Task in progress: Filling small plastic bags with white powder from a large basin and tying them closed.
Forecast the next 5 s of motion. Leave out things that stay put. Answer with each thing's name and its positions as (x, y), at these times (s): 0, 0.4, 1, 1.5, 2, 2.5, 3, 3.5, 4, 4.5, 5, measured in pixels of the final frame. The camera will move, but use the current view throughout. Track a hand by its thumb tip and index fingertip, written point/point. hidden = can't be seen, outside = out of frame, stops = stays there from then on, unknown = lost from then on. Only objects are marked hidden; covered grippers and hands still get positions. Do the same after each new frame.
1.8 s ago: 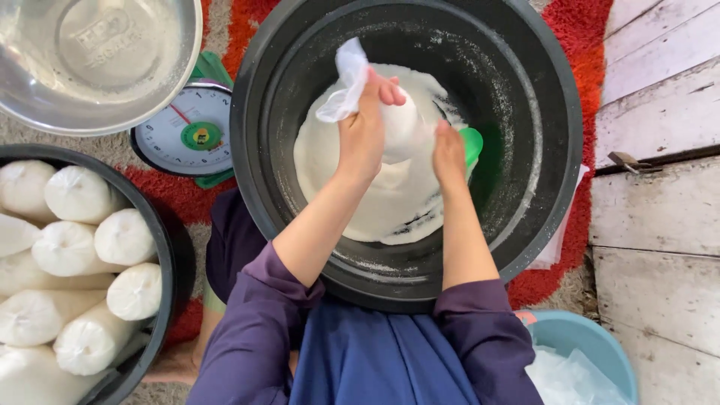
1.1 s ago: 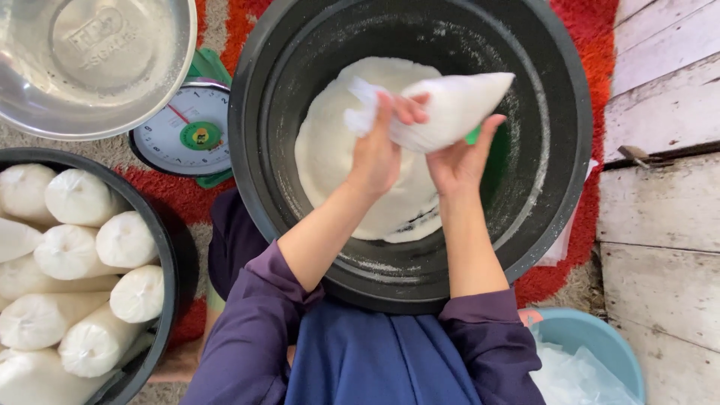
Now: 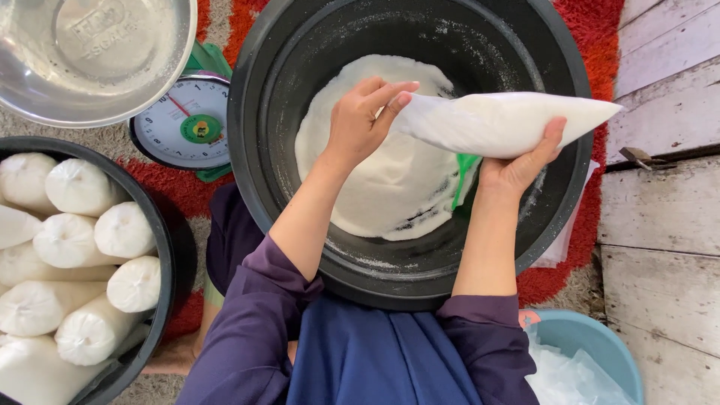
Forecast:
left hand: (407, 95)/(416, 88) (396, 95)/(404, 78) (389, 106)/(406, 80) (403, 118)/(415, 83) (392, 104)/(406, 88) (393, 111)/(405, 86) (392, 111)/(405, 86) (392, 111)/(407, 88) stops
right hand: (561, 116)/(560, 126) (555, 126)/(552, 126) (556, 129)/(545, 115) (558, 131)/(548, 113) (560, 120)/(559, 117) (566, 133)/(583, 124) (568, 134)/(583, 126) (568, 135)/(587, 124) (572, 138)/(590, 125) (574, 137)/(593, 127) (576, 140)/(598, 136)

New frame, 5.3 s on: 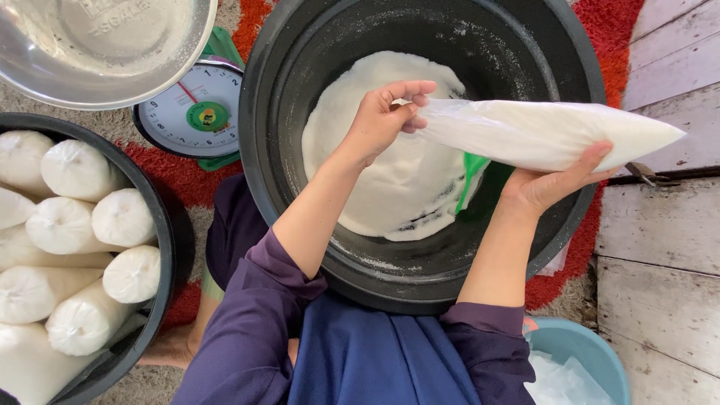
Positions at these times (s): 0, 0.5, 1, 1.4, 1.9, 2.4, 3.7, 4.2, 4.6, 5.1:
right hand: (603, 154)/(619, 147) (604, 154)/(620, 148) (606, 155)/(618, 148) (606, 155)/(618, 147) (606, 155)/(617, 146) (609, 158)/(622, 147) (615, 164)/(626, 144) (616, 167)/(613, 135) (623, 170)/(618, 130) (625, 173)/(619, 131)

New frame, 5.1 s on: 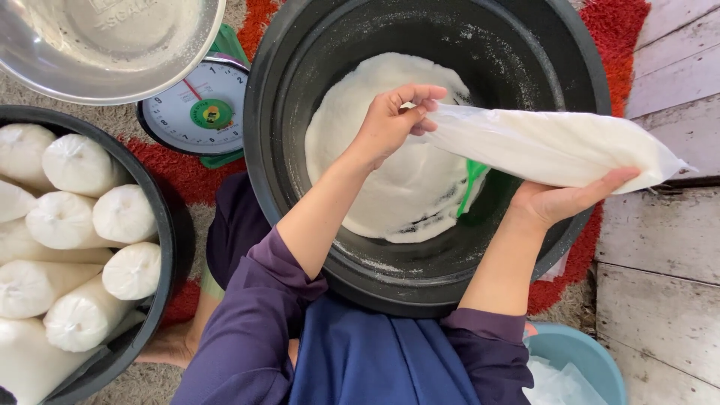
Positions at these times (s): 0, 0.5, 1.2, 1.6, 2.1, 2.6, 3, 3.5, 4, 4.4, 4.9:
right hand: (631, 182)/(625, 140) (634, 183)/(628, 138) (633, 187)/(632, 142) (636, 185)/(641, 144) (632, 189)/(648, 152) (631, 187)/(646, 152) (634, 183)/(633, 141) (630, 180)/(646, 153) (635, 184)/(638, 147) (635, 183)/(632, 146) (626, 185)/(625, 140)

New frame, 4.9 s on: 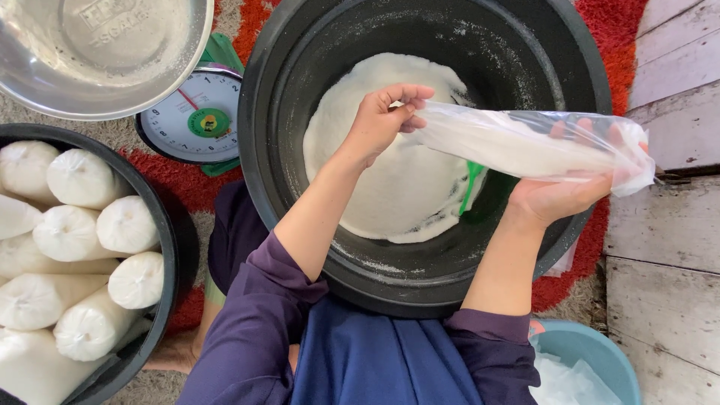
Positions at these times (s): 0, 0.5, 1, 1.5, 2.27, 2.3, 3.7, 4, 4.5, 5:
clear plastic bag for white powder: (537, 143) (536, 144) (535, 143) (534, 142) (531, 141) (531, 141) (506, 131) (520, 119) (554, 103) (550, 114)
left hand: (413, 111)/(429, 96) (410, 113)/(428, 97) (409, 110)/(428, 94) (407, 109)/(427, 92) (404, 109)/(423, 91) (403, 109)/(423, 91) (381, 102)/(392, 73) (381, 99)/(390, 70) (393, 89)/(391, 70) (414, 115)/(416, 79)
right hand: (621, 177)/(619, 131) (619, 176)/(622, 135) (625, 175)/(643, 138) (625, 170)/(644, 137) (616, 168)/(639, 136) (615, 167)/(637, 136) (622, 147)/(644, 135) (650, 152)/(647, 152) (673, 115)/(701, 100) (632, 128)/(632, 128)

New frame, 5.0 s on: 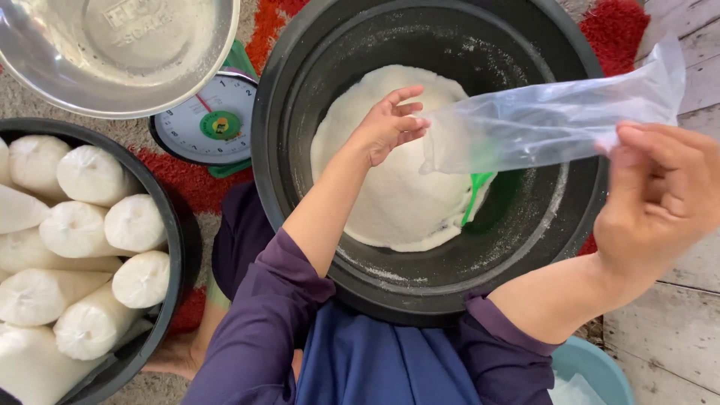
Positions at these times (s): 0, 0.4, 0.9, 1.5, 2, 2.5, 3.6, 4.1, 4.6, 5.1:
clear plastic bag for white powder: (551, 121) (518, 127) (526, 146) (520, 138) (480, 117) (456, 110) (493, 110) (520, 117) (533, 106) (526, 105)
left hand: (419, 123)/(421, 89) (401, 112)/(402, 85) (396, 89)/(406, 92) (408, 92)/(412, 104) (402, 89)/(402, 73) (372, 81)/(364, 58) (387, 79)/(388, 82) (374, 69)/(388, 85) (404, 90)/(414, 78) (402, 87)/(410, 83)
right hand: (628, 136)/(628, 136) (617, 138)/(624, 143) (659, 128)/(688, 116) (645, 121)/(668, 119) (556, 141)/(575, 123) (518, 153)/(569, 96) (576, 153)/(572, 123) (639, 128)/(633, 123) (619, 129)/(616, 113) (625, 130)/(617, 114)

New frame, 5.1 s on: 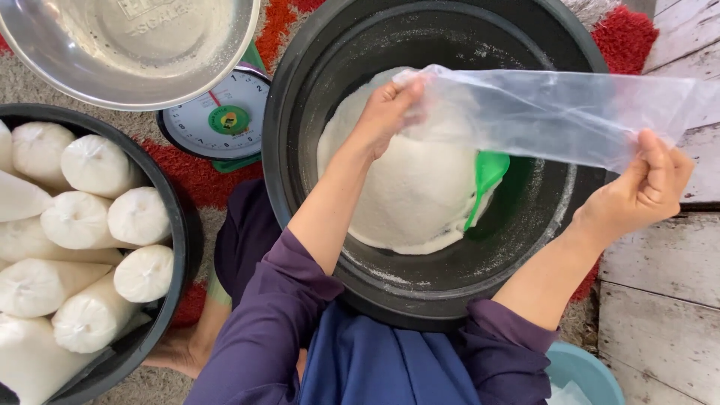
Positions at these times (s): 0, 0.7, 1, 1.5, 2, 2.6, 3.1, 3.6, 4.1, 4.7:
clear plastic bag for white powder: (546, 116) (560, 118) (552, 113) (523, 129) (538, 147) (527, 128) (550, 118) (534, 132) (539, 133) (539, 139)
left hand: (420, 89)/(428, 85) (431, 100)/(411, 49) (415, 75)/(427, 59) (399, 65)/(407, 53) (429, 94)/(437, 64) (425, 104)/(428, 82) (429, 107)/(436, 82) (403, 66)/(417, 54) (418, 82)/(423, 69) (403, 82)/(408, 63)
right hand: (644, 147)/(638, 131) (657, 153)/(673, 133) (660, 148)/(662, 137) (663, 150)/(668, 147) (677, 149)/(670, 144) (627, 161)/(666, 131) (640, 145)/(631, 139) (659, 145)/(623, 158) (649, 142)/(631, 157) (645, 143)/(621, 143)

